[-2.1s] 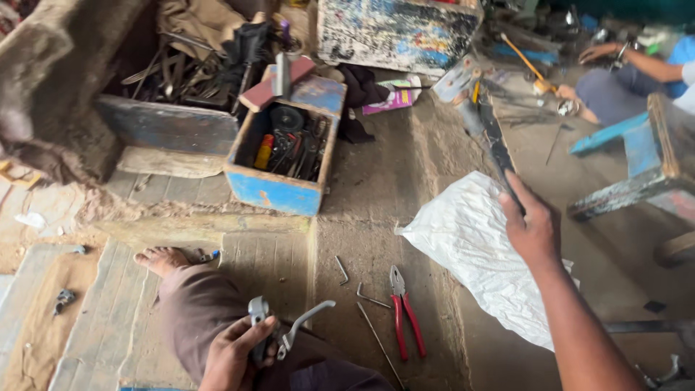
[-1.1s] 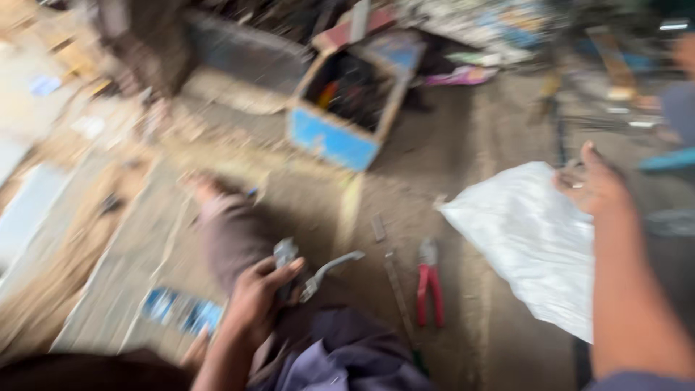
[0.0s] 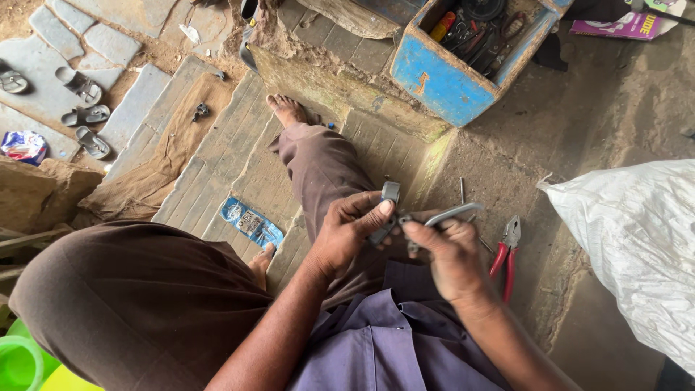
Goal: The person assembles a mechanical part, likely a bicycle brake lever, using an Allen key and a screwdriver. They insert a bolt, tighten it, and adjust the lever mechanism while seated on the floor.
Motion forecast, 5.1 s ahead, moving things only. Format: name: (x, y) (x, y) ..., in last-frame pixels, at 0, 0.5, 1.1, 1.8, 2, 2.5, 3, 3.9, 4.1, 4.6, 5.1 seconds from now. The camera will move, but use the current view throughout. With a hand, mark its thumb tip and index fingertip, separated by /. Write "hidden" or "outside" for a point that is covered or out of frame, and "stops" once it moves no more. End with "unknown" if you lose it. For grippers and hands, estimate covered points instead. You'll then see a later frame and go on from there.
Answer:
grey brake lever clamp bracket: (386, 212) (379, 218) (381, 213) (385, 212) (388, 216) (385, 224) (373, 226) (374, 230) (372, 230) (373, 229) (359, 237)
curved silver brake lever blade: (439, 218) (438, 213) (434, 217) (437, 215) (439, 218) (437, 216) (424, 215) (422, 226) (417, 225) (416, 230) (413, 258)
left hand: (385, 203)/(393, 201) (378, 207)/(393, 211) (377, 205)/(394, 206) (376, 204)/(397, 210) (376, 203)/(400, 209) (367, 208)/(401, 213) (360, 193)/(395, 223) (357, 196)/(392, 226) (362, 189)/(389, 220) (356, 189)/(390, 219) (324, 197)/(375, 243)
right hand: (418, 225)/(414, 219) (417, 237)/(406, 238) (405, 230)/(399, 229) (403, 226)/(400, 224) (408, 225)/(403, 227) (408, 233)/(404, 227) (404, 227)/(395, 233) (400, 234)/(398, 240) (393, 233)/(388, 235) (439, 222)/(428, 222) (427, 263)/(428, 251)

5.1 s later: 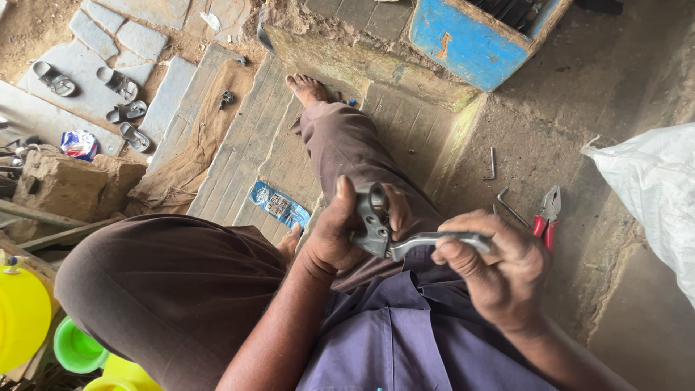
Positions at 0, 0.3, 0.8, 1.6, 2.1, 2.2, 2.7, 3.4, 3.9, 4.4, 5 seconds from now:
grey brake lever clamp bracket: (372, 219) (372, 220) (382, 230) (403, 213) (410, 224) (410, 218) (404, 227) (400, 209) (371, 172) (394, 195) (379, 182)
curved silver brake lever blade: (431, 239) (430, 246) (438, 275) (457, 235) (462, 223) (462, 217) (455, 218) (455, 212) (459, 216) (451, 220) (441, 203)
left hand: (332, 179)/(390, 225) (327, 181)/(397, 221) (340, 186)/(412, 229) (396, 191)/(420, 201) (416, 202)/(410, 218) (414, 194)/(409, 213) (412, 200)/(406, 220) (403, 186)/(395, 210) (389, 185)/(372, 171) (403, 226)/(395, 178) (401, 202)/(385, 175)
right hand: (447, 244)/(448, 231) (439, 256)/(441, 238) (404, 272)/(419, 241) (425, 241)/(424, 215) (438, 232)/(428, 223) (435, 226)/(426, 218) (438, 230)/(426, 222) (436, 220)/(424, 212) (437, 225)/(427, 213) (424, 237)/(418, 236) (423, 214)/(411, 195)

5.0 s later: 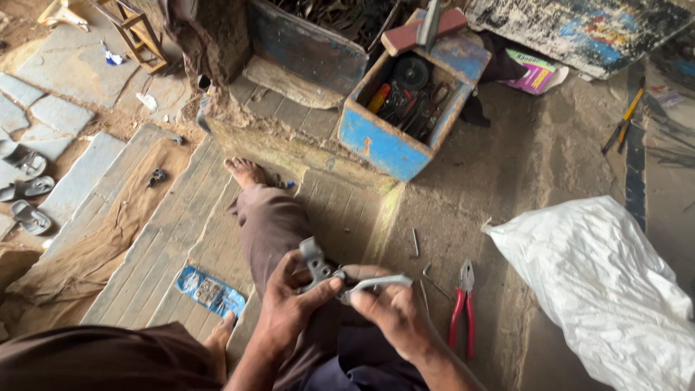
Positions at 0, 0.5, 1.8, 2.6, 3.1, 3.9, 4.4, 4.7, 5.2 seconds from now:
grey brake lever clamp bracket: (317, 264) (345, 242) (329, 212) (269, 191) (276, 189) (291, 209) (292, 208) (293, 213) (345, 241)
curved silver brake lever blade: (371, 283) (390, 289) (351, 250) (297, 235) (304, 238) (319, 257) (328, 252) (344, 251) (395, 251)
left hand: (337, 283)/(323, 257) (359, 264)/(354, 239) (345, 223)/(342, 204) (282, 207)/(280, 189) (290, 207)/(289, 188) (304, 226)/(302, 207) (308, 224)/(303, 202) (323, 225)/(309, 212) (348, 239)/(353, 237)
right hand: (356, 294)/(345, 276) (377, 268)/(371, 264) (370, 216)/(362, 214) (329, 278)/(331, 282) (369, 188)/(371, 188) (421, 224)/(425, 216) (401, 224)/(403, 218) (348, 275)/(355, 231) (400, 252)/(388, 246)

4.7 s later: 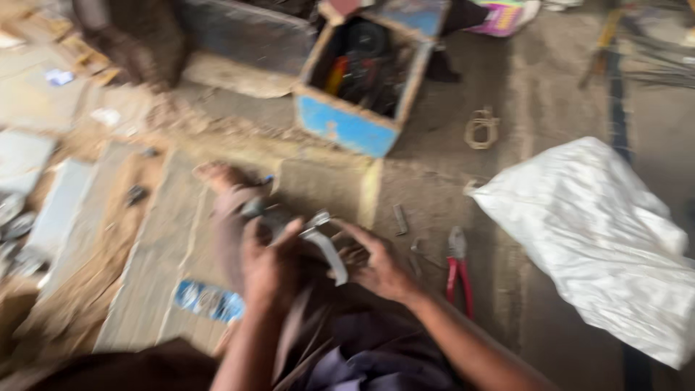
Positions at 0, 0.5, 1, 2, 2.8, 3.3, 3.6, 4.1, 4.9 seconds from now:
grey brake lever clamp bracket: (265, 218) (322, 240) (314, 242) (309, 242) (294, 242) (290, 249) (291, 247) (283, 249) (320, 247)
curved silver brake lever blade: (327, 248) (377, 241) (369, 249) (354, 241) (340, 238) (336, 239) (338, 237) (331, 236) (367, 243)
left hand: (299, 225)/(283, 214) (325, 237)/(331, 233) (311, 234)/(330, 238) (323, 250)/(318, 227) (314, 245)/(318, 235) (301, 251)/(306, 232) (302, 252)/(305, 232) (295, 253)/(296, 234) (322, 245)/(331, 237)
right hand: (334, 273)/(336, 224) (382, 242)/(369, 237) (370, 250)/(358, 243) (369, 250)/(348, 245) (316, 282)/(322, 258) (315, 289)/(322, 266) (317, 287)/(319, 269) (345, 262)/(350, 255) (412, 239)/(406, 228)

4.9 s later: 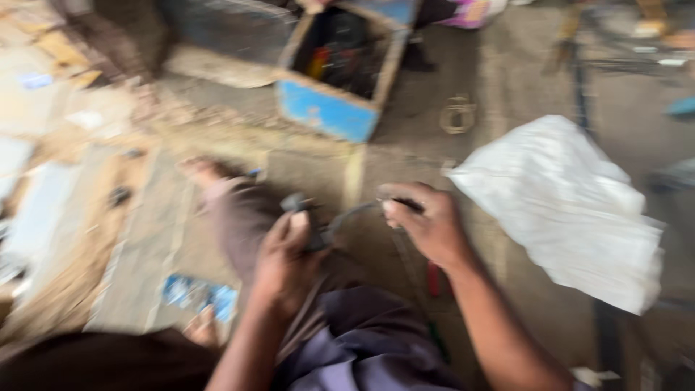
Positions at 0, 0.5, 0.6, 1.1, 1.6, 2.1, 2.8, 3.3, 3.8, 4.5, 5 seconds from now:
grey brake lever clamp bracket: (303, 220) (319, 226) (318, 226) (307, 225) (308, 224) (311, 224) (315, 229) (309, 231) (294, 229) (324, 234) (325, 231)
curved silver brake lever blade: (347, 214) hidden hidden hidden hidden hidden hidden (337, 203) (283, 188) (309, 200) (322, 194)
left hand: (304, 217)/(313, 211) (311, 225)/(327, 209) (312, 226)/(327, 210) (310, 234)/(315, 211) (314, 236)/(309, 210) (321, 243)/(309, 210) (319, 244)/(308, 210) (296, 239)/(293, 206) (285, 226)/(283, 214) (316, 239)/(309, 213) (325, 241)/(317, 210)
right hand: (388, 206)/(382, 196) (340, 233)/(338, 228) (339, 234)/(338, 229) (328, 235)/(329, 230) (323, 238)/(327, 234) (330, 240)/(337, 216) (318, 265)/(329, 214) (324, 254)/(325, 216) (377, 221)/(377, 209) (393, 254)/(393, 245) (343, 234)/(347, 222)

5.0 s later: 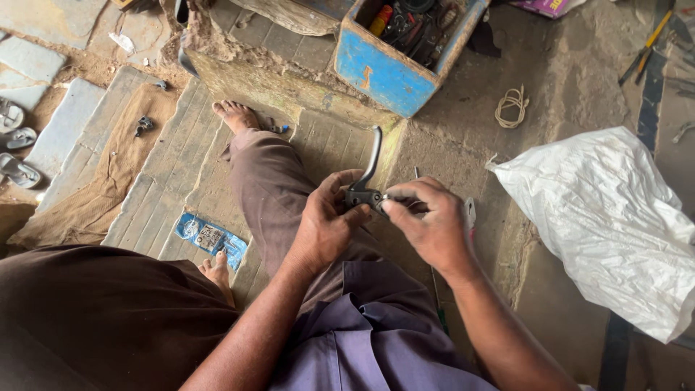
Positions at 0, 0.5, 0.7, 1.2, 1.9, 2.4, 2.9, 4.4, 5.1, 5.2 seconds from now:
grey brake lever clamp bracket: (367, 199) (367, 198) (365, 198) (366, 196) (371, 200) (367, 201) (365, 201) (385, 191) (322, 164) (319, 166)
curved silver brake lever blade: (372, 160) (384, 159) (384, 159) (388, 156) (388, 156) (384, 157) (360, 155) (381, 232) (347, 193) (350, 195)
left hand: (366, 208)/(363, 175) (368, 210)/(365, 172) (368, 210)/(366, 171) (369, 209)/(366, 171) (378, 211)/(371, 168) (376, 209)/(365, 167) (363, 195)/(353, 166) (378, 209)/(374, 177) (318, 163)/(313, 162) (318, 166)/(309, 159)
right hand: (389, 205)/(395, 193) (382, 205)/(389, 195) (382, 202)/(386, 192) (380, 200)/(389, 198) (389, 201)/(386, 187) (385, 212)/(379, 191) (375, 219)/(373, 189) (409, 183)/(396, 182) (443, 295)/(451, 280) (445, 293)/(452, 281)

